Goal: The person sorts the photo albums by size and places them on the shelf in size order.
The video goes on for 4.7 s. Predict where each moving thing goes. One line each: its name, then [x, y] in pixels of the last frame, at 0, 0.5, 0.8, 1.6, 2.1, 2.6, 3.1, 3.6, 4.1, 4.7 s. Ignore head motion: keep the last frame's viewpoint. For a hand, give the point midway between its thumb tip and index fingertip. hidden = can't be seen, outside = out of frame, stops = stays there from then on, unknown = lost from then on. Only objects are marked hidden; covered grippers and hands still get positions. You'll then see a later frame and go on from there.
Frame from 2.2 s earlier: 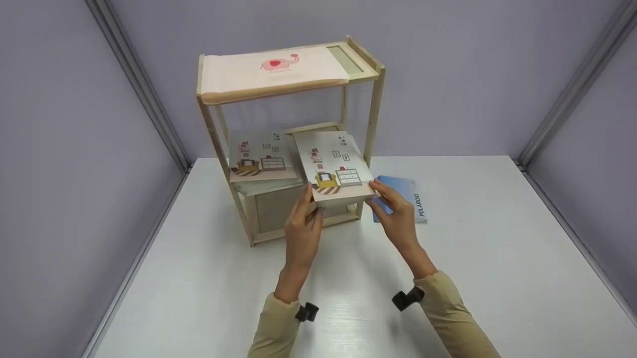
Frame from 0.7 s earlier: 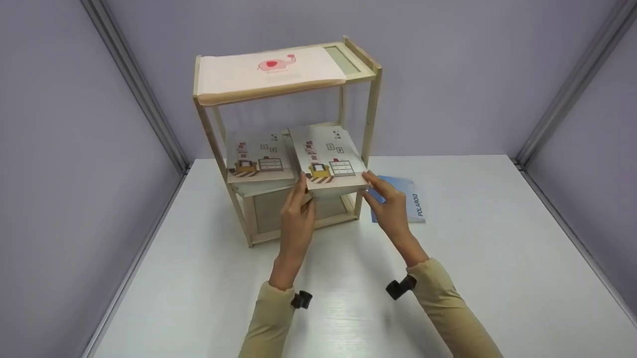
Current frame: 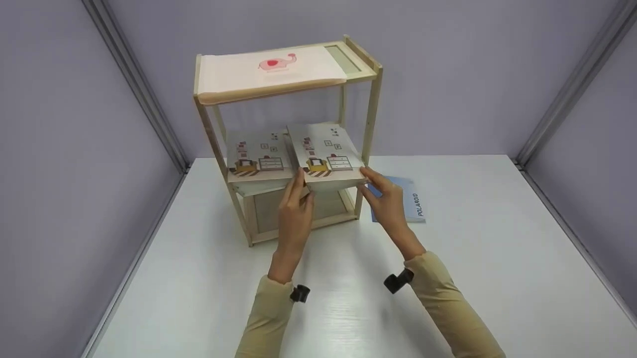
left hand: [308, 180] [308, 177] [307, 176] [308, 174] [306, 172] [305, 170] [307, 176] [313, 183] [318, 187] [324, 191]
right hand: [361, 177] [359, 174] [358, 172] [357, 169] [356, 168] [354, 165] [355, 167] [362, 171] [364, 177] [366, 179]

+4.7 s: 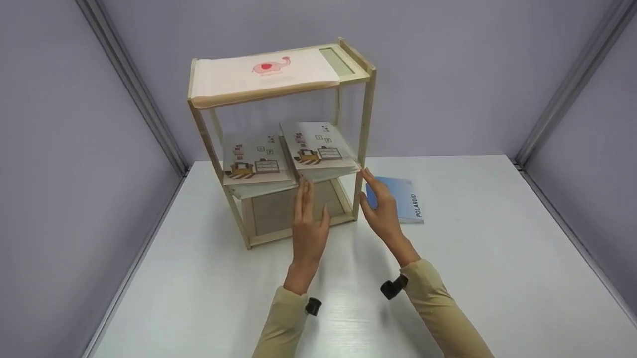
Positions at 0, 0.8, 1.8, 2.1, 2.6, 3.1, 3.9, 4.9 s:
left hand: [320, 193] [343, 207] [357, 219] [361, 221] [365, 225] [369, 227] [373, 222] [375, 218]
right hand: [362, 181] [380, 195] [397, 206] [401, 210] [407, 213] [410, 212] [411, 209] [414, 208]

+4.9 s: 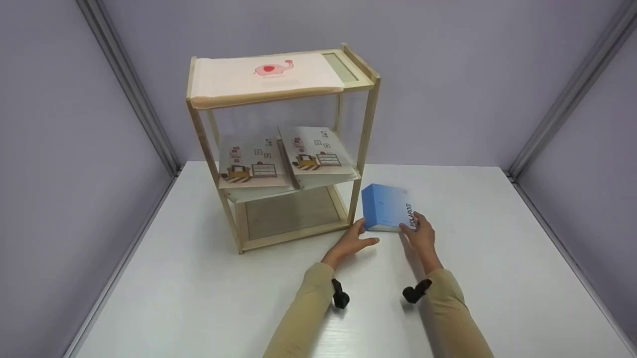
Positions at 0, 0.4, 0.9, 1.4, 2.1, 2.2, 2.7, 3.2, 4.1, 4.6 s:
blue Polaroid photo album: [389, 208] [388, 208] [389, 209] [388, 209] [390, 214] [390, 215] [389, 218] stops
right hand: [409, 217] [407, 218] [408, 221] [409, 222] [412, 224] [413, 224] [412, 228] stops

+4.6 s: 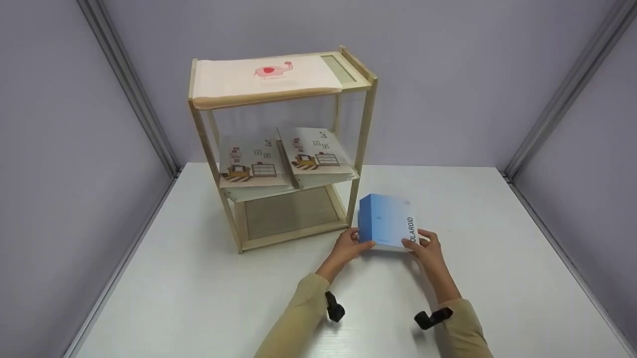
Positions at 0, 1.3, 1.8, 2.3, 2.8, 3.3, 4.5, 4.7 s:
blue Polaroid photo album: [386, 222] [384, 226] [383, 229] [384, 233] [384, 235] [385, 239] [377, 240] [374, 239]
left hand: [367, 233] [364, 239] [363, 242] [364, 248] [364, 251] [364, 255] [355, 257] [352, 257]
right hand: [410, 232] [408, 236] [408, 240] [408, 245] [408, 248] [408, 251] [399, 252] [397, 251]

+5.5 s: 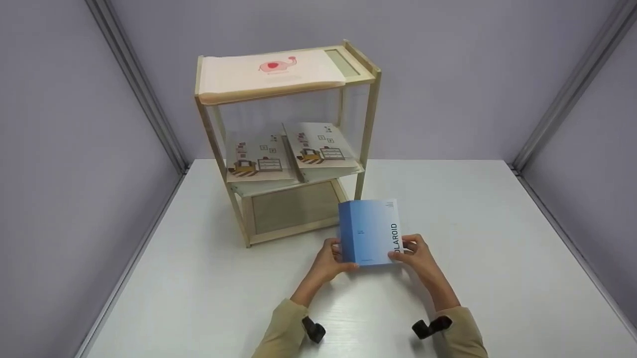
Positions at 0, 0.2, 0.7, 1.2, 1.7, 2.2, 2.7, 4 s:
blue Polaroid photo album: [370, 233] [368, 232] [364, 232] [359, 234] [353, 233] [347, 233] [343, 235] [332, 235]
left hand: [349, 251] [347, 250] [342, 251] [337, 252] [332, 253] [326, 253] [323, 255] [313, 256]
right hand: [395, 244] [392, 245] [388, 245] [383, 245] [378, 247] [373, 246] [368, 246] [357, 245]

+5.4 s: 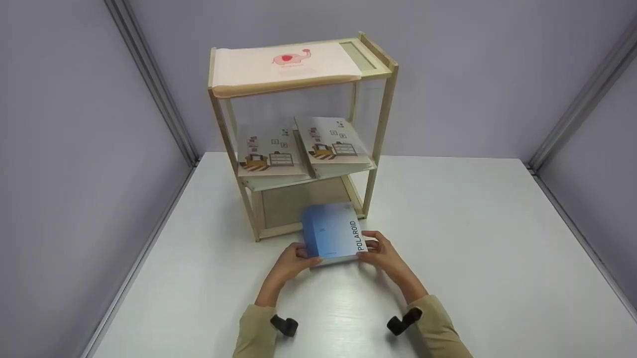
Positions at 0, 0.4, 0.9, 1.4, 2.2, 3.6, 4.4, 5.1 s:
blue Polaroid photo album: [333, 233] [328, 234] [322, 233] [318, 233] [313, 234] [302, 233] [298, 230] [296, 227]
left hand: [314, 250] [310, 252] [305, 252] [301, 252] [297, 252] [288, 250] [285, 247] [284, 244]
right hand: [358, 241] [354, 241] [350, 242] [346, 243] [341, 242] [330, 241] [326, 236] [324, 234]

